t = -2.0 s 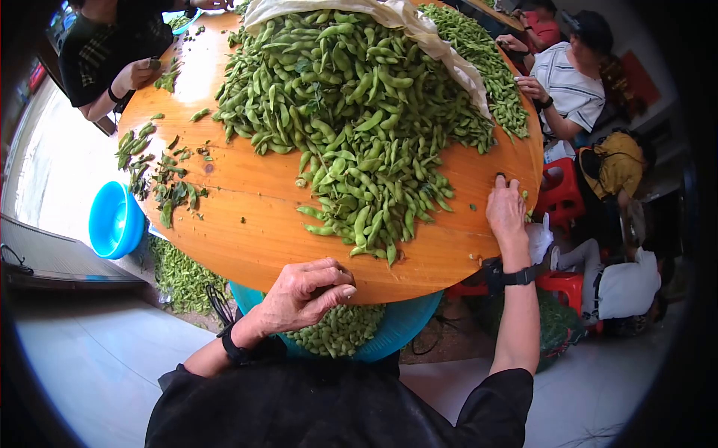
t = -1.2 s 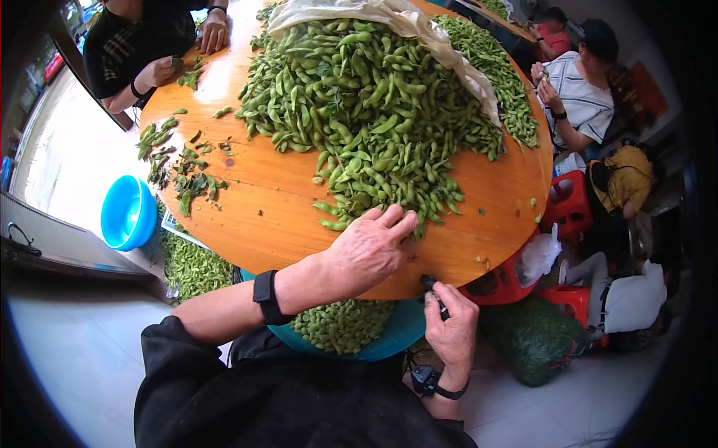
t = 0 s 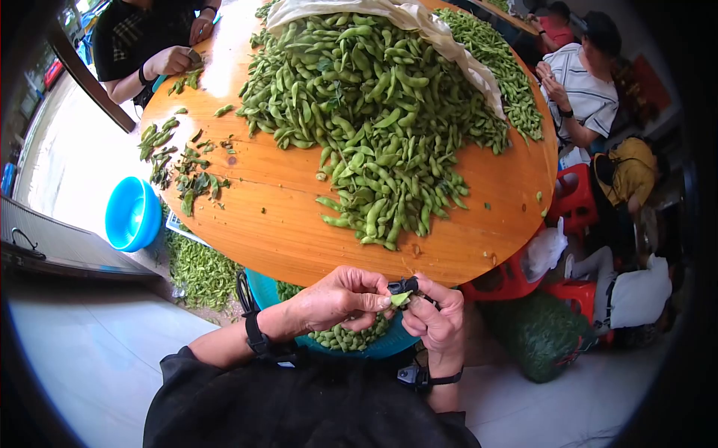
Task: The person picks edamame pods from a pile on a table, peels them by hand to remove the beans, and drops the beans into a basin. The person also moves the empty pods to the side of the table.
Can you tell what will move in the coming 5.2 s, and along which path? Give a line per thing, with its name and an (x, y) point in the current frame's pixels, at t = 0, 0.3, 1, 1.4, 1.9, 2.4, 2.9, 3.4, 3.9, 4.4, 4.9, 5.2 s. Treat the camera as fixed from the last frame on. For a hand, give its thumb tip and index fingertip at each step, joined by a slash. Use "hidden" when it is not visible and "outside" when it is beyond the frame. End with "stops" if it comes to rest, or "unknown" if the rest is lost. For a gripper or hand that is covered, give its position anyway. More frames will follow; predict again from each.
green edamame pod: (401, 298) (401, 298) (404, 283) (402, 285) (394, 289) (390, 291) hidden hidden hidden hidden hidden hidden
green edamame pod: hidden hidden hidden hidden hidden hidden hidden (399, 272) (394, 301) (379, 310) (376, 325) (379, 322)
left hand: (391, 301)/(391, 307) (398, 300)/(384, 299) (387, 295)/(389, 299) (385, 297)/(378, 298) (389, 304)/(384, 308) (377, 317)/(390, 296) (361, 258)/(377, 233) (388, 285)/(385, 281) (381, 294)/(380, 306) (391, 295)/(384, 292) (391, 306)/(386, 307) (395, 308)/(389, 311)
right hand: (411, 303)/(405, 288) (402, 304)/(404, 293) (417, 295)/(405, 274) (402, 302)/(392, 285) (398, 301)/(392, 293) (398, 308)/(400, 298) (476, 282)/(480, 266) (403, 290)/(395, 273) (408, 304)/(404, 284) (390, 312)/(389, 305) (392, 319)/(384, 314) (393, 320)/(384, 313)

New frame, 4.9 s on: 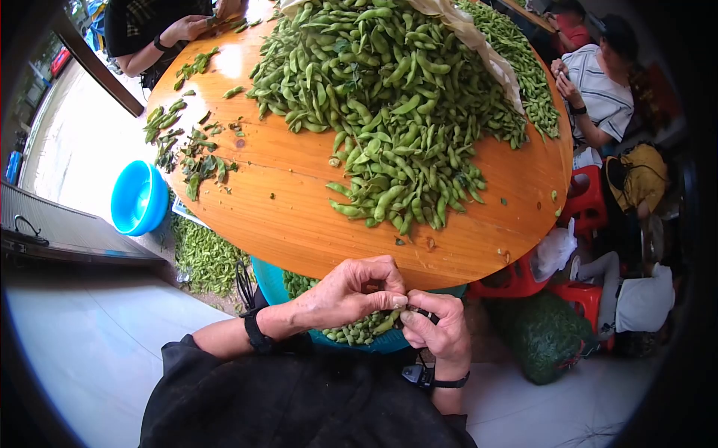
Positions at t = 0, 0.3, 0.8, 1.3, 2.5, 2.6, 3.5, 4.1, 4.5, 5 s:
green edamame pod: (387, 321) (390, 319) (394, 291) (393, 279) (398, 283) (409, 281) hidden hidden hidden hidden
green edamame pod: hidden hidden hidden hidden hidden hidden hidden (411, 276) (412, 260) (411, 276)
left hand: (404, 302)/(399, 303) (408, 305)/(401, 307) (393, 295)/(396, 286) (393, 281)/(409, 272) (383, 284)/(396, 281) (391, 287)/(406, 288) (374, 215)/(376, 201) (393, 266)/(396, 268) (393, 262)/(388, 260) (394, 264)/(399, 279)
right hand: (403, 315)/(396, 310) (404, 316)/(395, 309) (406, 303)/(407, 290) (399, 297)/(402, 283) (407, 292)/(412, 284) (418, 291)/(417, 285) (462, 275)/(464, 255) (419, 273)/(414, 255) (418, 276)/(407, 259) (423, 280)/(415, 265)

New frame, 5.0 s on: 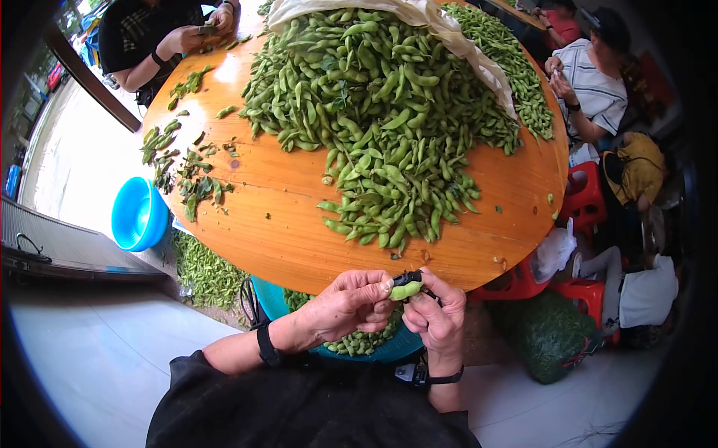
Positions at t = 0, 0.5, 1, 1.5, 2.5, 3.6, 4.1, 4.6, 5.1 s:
green edamame pod: (405, 290) (403, 292) (387, 278) (399, 281) (412, 295) (404, 292) (539, 230) stops
green edamame pod: hidden hidden hidden hidden hidden hidden hidden (412, 265) (409, 298)
left hand: (388, 280)/(394, 294) (399, 296)/(400, 279) (386, 278)/(405, 274) (393, 285)/(405, 290) (401, 301)/(389, 315) (401, 307)/(401, 320) (392, 245)/(393, 232) (401, 277)/(396, 270) (395, 297)/(397, 296)
right hand: (417, 294)/(409, 279) (404, 307)/(406, 294) (390, 298)/(396, 284) (407, 294)/(406, 286) (412, 298)/(422, 284) (420, 291)/(420, 278) (488, 277)/(495, 266) (425, 278)/(416, 260) (424, 297)/(418, 276)

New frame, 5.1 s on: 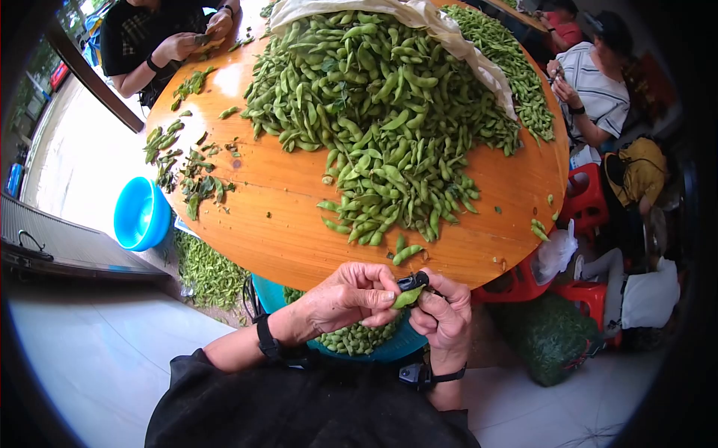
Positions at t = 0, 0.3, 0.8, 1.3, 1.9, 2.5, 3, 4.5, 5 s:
green edamame pod: (407, 297) (401, 289) (397, 298) (393, 286) hidden hidden hidden hidden hidden
green edamame pod: (407, 254) (407, 254) (407, 254) (407, 254) (412, 252) (416, 275) (415, 277) (395, 276) (407, 286)
left hand: (393, 295)/(395, 295) (404, 292)/(398, 294) (397, 291)/(396, 314) (387, 295)/(403, 293) (396, 271)/(402, 253) (400, 281)/(397, 283) (401, 285)/(396, 282) (390, 278)/(410, 257) (396, 282)/(398, 289)
right hand: (422, 296)/(416, 275) (415, 293)/(412, 286) (411, 299)/(408, 288) (406, 298)/(411, 287) (500, 292)/(512, 278) (421, 288)/(410, 277) (417, 290)/(408, 276) (405, 291)/(411, 278) (421, 291)/(415, 282)

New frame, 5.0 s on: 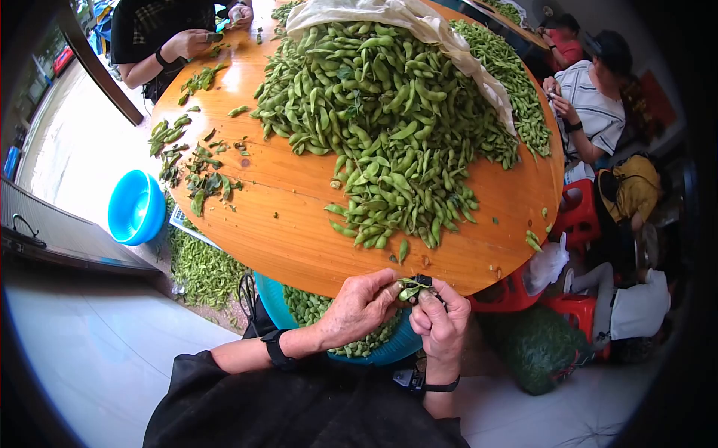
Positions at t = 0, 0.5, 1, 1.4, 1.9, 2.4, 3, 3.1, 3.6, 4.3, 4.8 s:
short green edamame pod: (403, 251) (403, 251) (403, 251) (410, 265) (420, 283) (417, 306) (407, 297) (405, 296) (396, 286) hidden hidden
left hand: (400, 284)/(401, 292) (410, 296)/(398, 309) (407, 301)/(399, 316) (405, 262)/(405, 252) (407, 288)/(406, 284) (409, 306)/(408, 290) (403, 303)/(408, 286) (397, 300)/(402, 288) (392, 286)/(405, 277) (409, 336)/(418, 326) (394, 283)/(409, 267)
right hand: (424, 294)/(418, 285) (415, 300)/(425, 292) (424, 298)/(421, 286) (501, 293)/(511, 285) (430, 296)/(424, 281) (427, 310)/(420, 294) (412, 311)/(415, 300) (410, 310)/(413, 300) (403, 298)/(408, 289) (447, 256)/(454, 243) (437, 286)/(447, 273)

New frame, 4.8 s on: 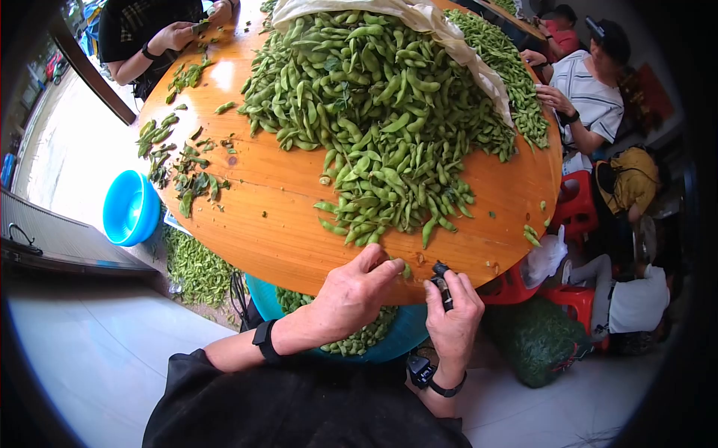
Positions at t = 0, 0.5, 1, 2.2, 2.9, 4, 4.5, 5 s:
small green edamame pod: (406, 270) (409, 277) (412, 284) (395, 323) hidden hidden hidden hidden
two-bean edamame pod: hidden hidden hidden hidden hidden (444, 248) (429, 272) (431, 279)
left hand: (387, 283)/(402, 266) (401, 271)/(412, 262) (400, 291)/(403, 280) (369, 337)/(391, 307) (416, 295)/(422, 284) (427, 256)/(428, 248) (406, 278)/(411, 271) (413, 283)/(414, 277)
right hand: (432, 284)/(442, 272) (442, 287)/(447, 276) (421, 295)/(414, 282) (411, 327)/(411, 317) (445, 300)/(448, 289) (461, 280)/(459, 262) (429, 282)/(425, 274) (429, 289)/(425, 271)

